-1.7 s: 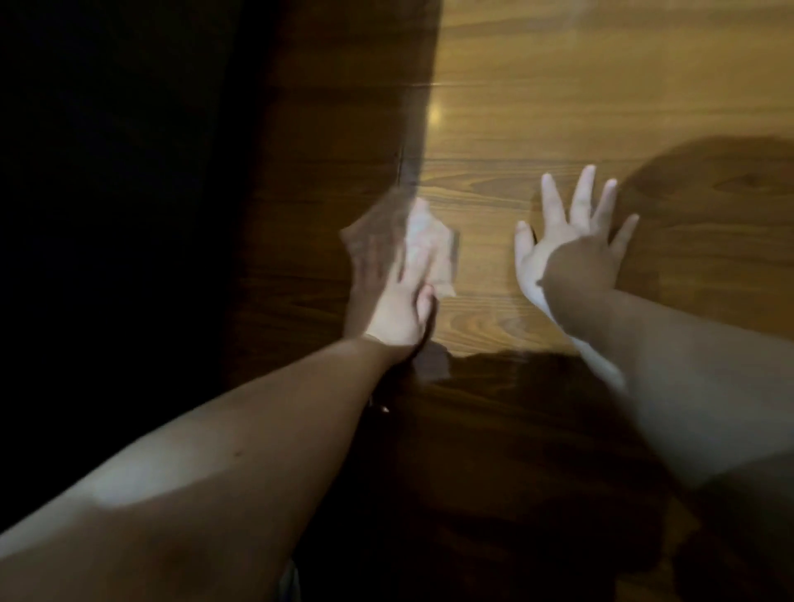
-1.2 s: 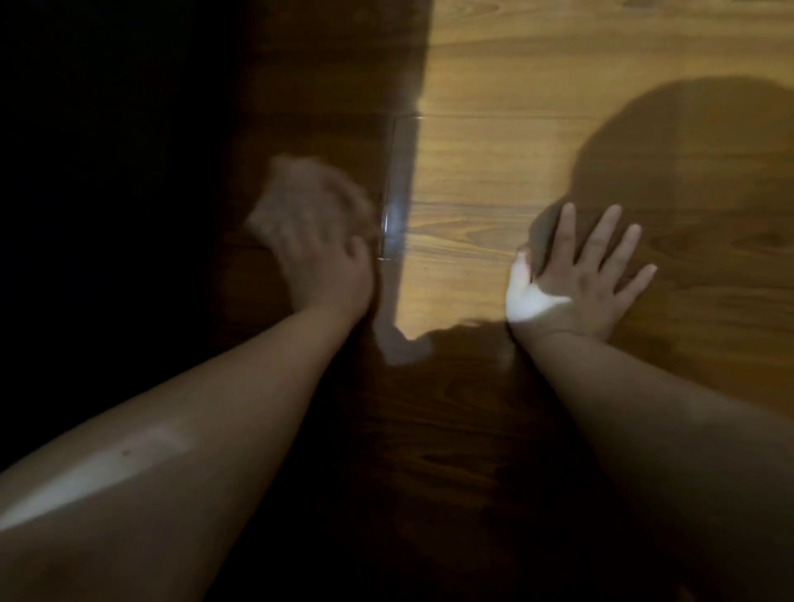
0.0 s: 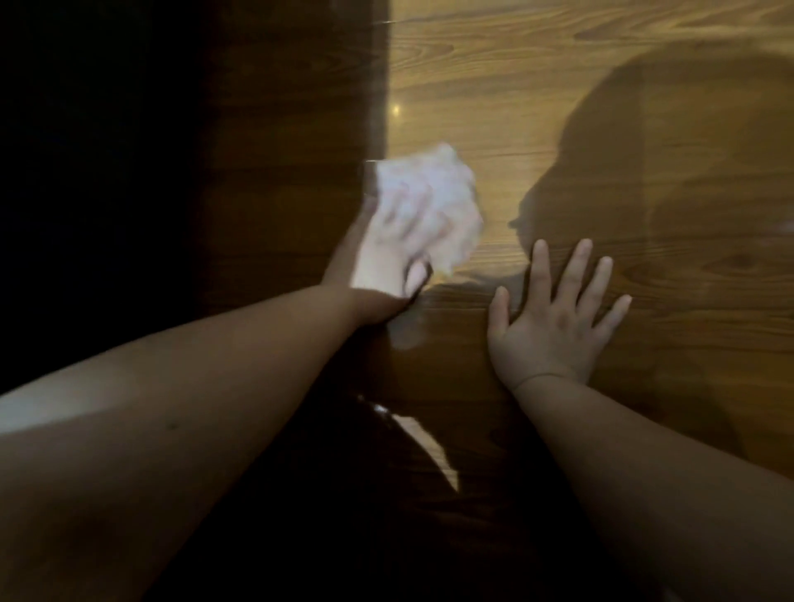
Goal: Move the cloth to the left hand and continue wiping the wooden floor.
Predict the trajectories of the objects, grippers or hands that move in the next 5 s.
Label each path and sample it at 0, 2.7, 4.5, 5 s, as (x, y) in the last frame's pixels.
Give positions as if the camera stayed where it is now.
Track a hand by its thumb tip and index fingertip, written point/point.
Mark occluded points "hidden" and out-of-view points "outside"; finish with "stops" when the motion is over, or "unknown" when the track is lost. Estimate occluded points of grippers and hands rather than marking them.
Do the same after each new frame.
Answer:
pink patterned cloth: (428, 205) (787, 423) hidden (750, 253)
left hand: (424, 260)/(436, 213) (389, 397)/(353, 313) (388, 340)/(342, 224) (386, 335)/(344, 221)
right hand: (501, 293)/(543, 246) (733, 424)/(760, 379) unknown

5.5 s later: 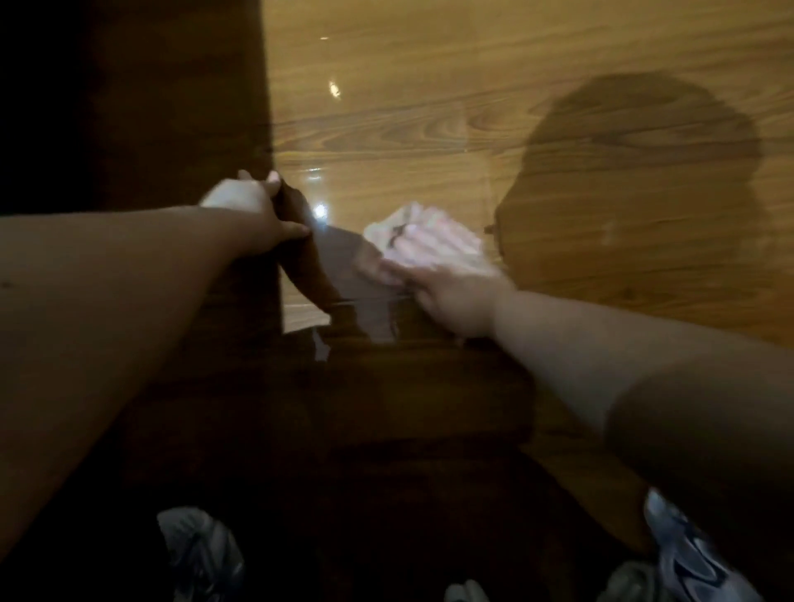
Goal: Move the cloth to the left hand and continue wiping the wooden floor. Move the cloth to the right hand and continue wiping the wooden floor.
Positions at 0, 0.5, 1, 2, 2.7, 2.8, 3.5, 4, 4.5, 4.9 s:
pink patterned cloth: (424, 245) (421, 339) (674, 296) (606, 326) (478, 345) (461, 345) (492, 355) (492, 322) (487, 299) (687, 221)
left hand: (304, 229)/(272, 167) (362, 301)/(327, 220) (405, 374)/(373, 291) (487, 376)/(480, 376) (481, 371)/(467, 306) (462, 373)/(450, 313) (466, 364)/(480, 311) (436, 251)/(437, 215) (407, 219)/(411, 167) (412, 191)/(411, 120)
right hand: (413, 280)/(388, 251) (414, 394)/(373, 357) (619, 326)/(641, 280) (608, 378)/(570, 318) (539, 320)/(512, 291) (559, 315)/(537, 281) (594, 280)/(583, 252) (488, 344)/(499, 284) (449, 322)/(455, 263) (645, 223)/(667, 207)

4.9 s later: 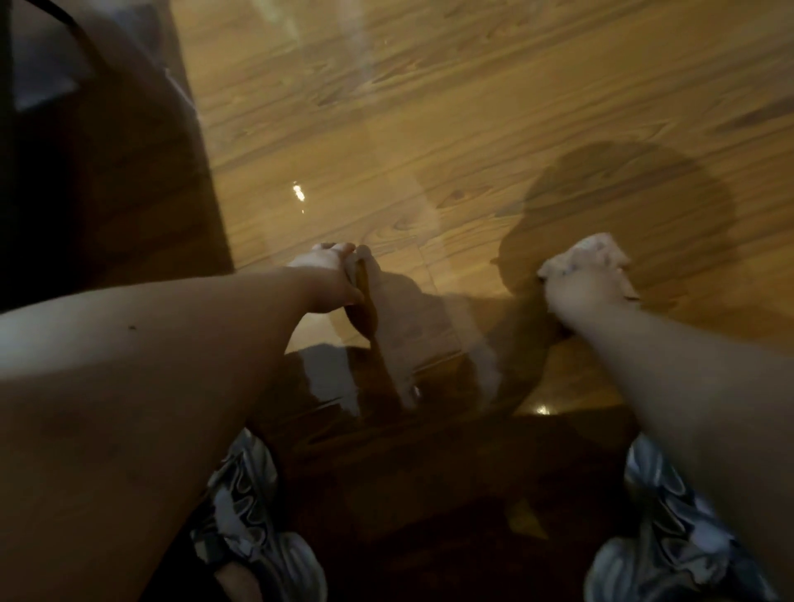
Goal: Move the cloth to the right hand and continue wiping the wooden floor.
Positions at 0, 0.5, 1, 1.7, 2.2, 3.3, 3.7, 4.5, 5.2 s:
pink patterned cloth: (591, 263) (548, 202) (394, 205) (399, 145) (375, 160) hidden hidden (387, 102) (422, 63)
left hand: (360, 296)/(346, 240) (340, 255)/(324, 196) (330, 249)/(308, 188) (328, 251)/(309, 186) (349, 219)/(307, 173) unknown
right hand: (558, 273)/(574, 254) (524, 220)/(523, 187) (390, 233)/(366, 221) (385, 164)/(377, 140) (434, 120)/(441, 86) (463, 142)/(469, 119) (440, 139)/(436, 118) (392, 155)/(410, 126) (406, 87)/(438, 67)

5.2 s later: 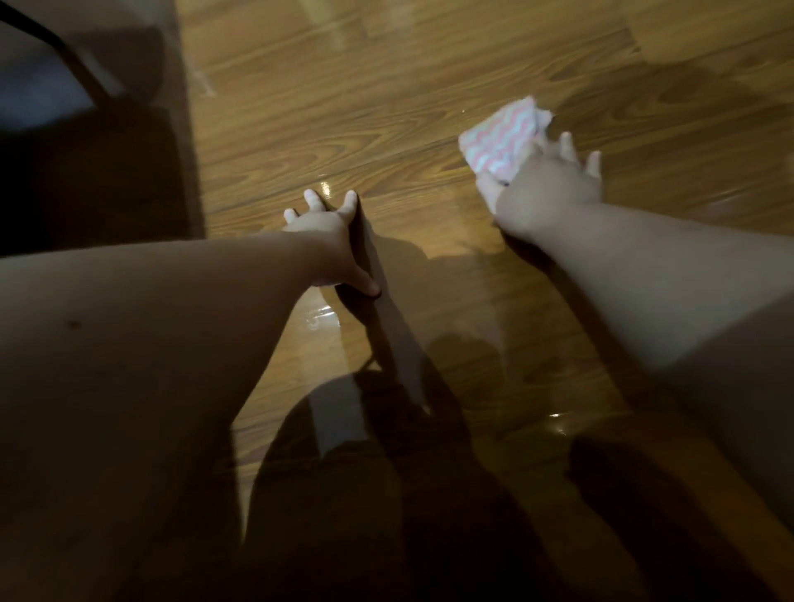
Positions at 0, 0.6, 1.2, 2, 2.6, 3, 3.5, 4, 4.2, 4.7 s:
pink patterned cloth: (509, 143) (489, 194) (561, 337) outside outside (789, 549) outside outside (758, 546) outside
left hand: (375, 292)/(353, 186) (359, 279)/(335, 182) (413, 346)/(388, 277) outside/(483, 552) outside/(482, 555) outside outside (608, 579)/(572, 486) (629, 536)/(589, 432) (627, 529)/(600, 401)
right hand: (482, 176)/(526, 143) (505, 230)/(500, 209) (551, 386)/(539, 331) outside/(530, 575) outside/(566, 589) outside/(763, 516) outside outside outside/(719, 520) outside

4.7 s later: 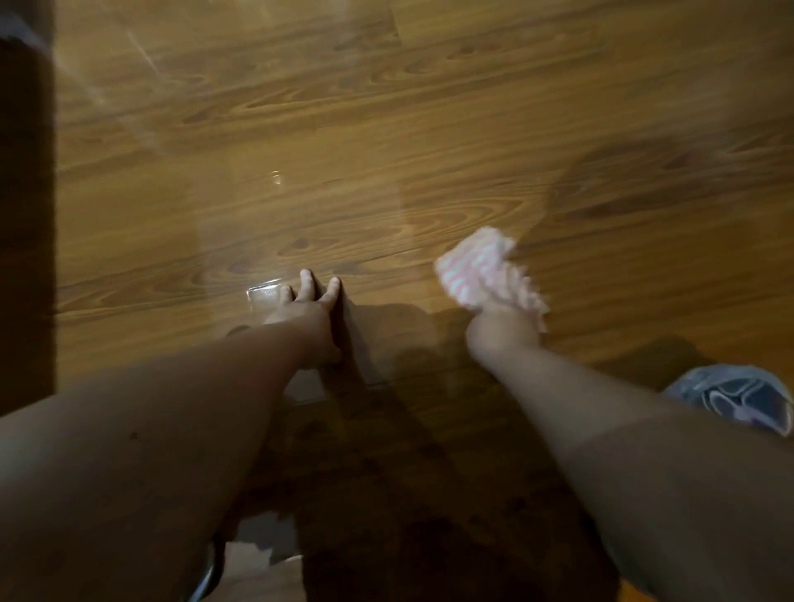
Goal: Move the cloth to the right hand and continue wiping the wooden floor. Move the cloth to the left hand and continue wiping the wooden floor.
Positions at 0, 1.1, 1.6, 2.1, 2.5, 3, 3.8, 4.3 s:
pink patterned cloth: (488, 274) (512, 301) (497, 229) (412, 222) (420, 193) (493, 151) (336, 135) (333, 102)
left hand: (337, 357)/(336, 275) (298, 334)/(307, 299) (320, 282)/(318, 220) (333, 254)/(324, 179) (323, 264)/(314, 189) (323, 214)/(308, 149) (319, 216)/(308, 164) (326, 207)/(308, 146)
right hand: (476, 310)/(473, 268) (487, 330)/(506, 292) (500, 266)/(503, 226) (431, 239)/(407, 208) (427, 223)/(403, 187) (476, 188)/(478, 147) (346, 151)/(321, 131) (374, 81)/(358, 60)

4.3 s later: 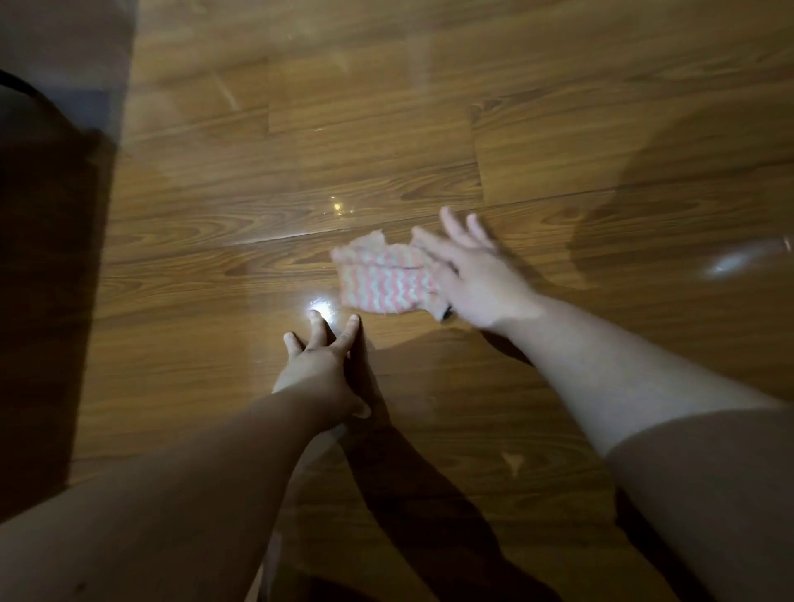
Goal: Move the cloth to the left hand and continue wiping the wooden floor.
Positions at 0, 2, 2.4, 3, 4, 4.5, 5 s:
pink patterned cloth: (391, 276) hidden (427, 214) (445, 227) (198, 232) (337, 190) (569, 219)
right hand: (445, 259)/(428, 225) (607, 260)/(638, 225) (592, 262)/(621, 228) (601, 263)/(632, 229) (411, 256)/(430, 218) (473, 245)/(483, 202) (627, 311)/(664, 276)

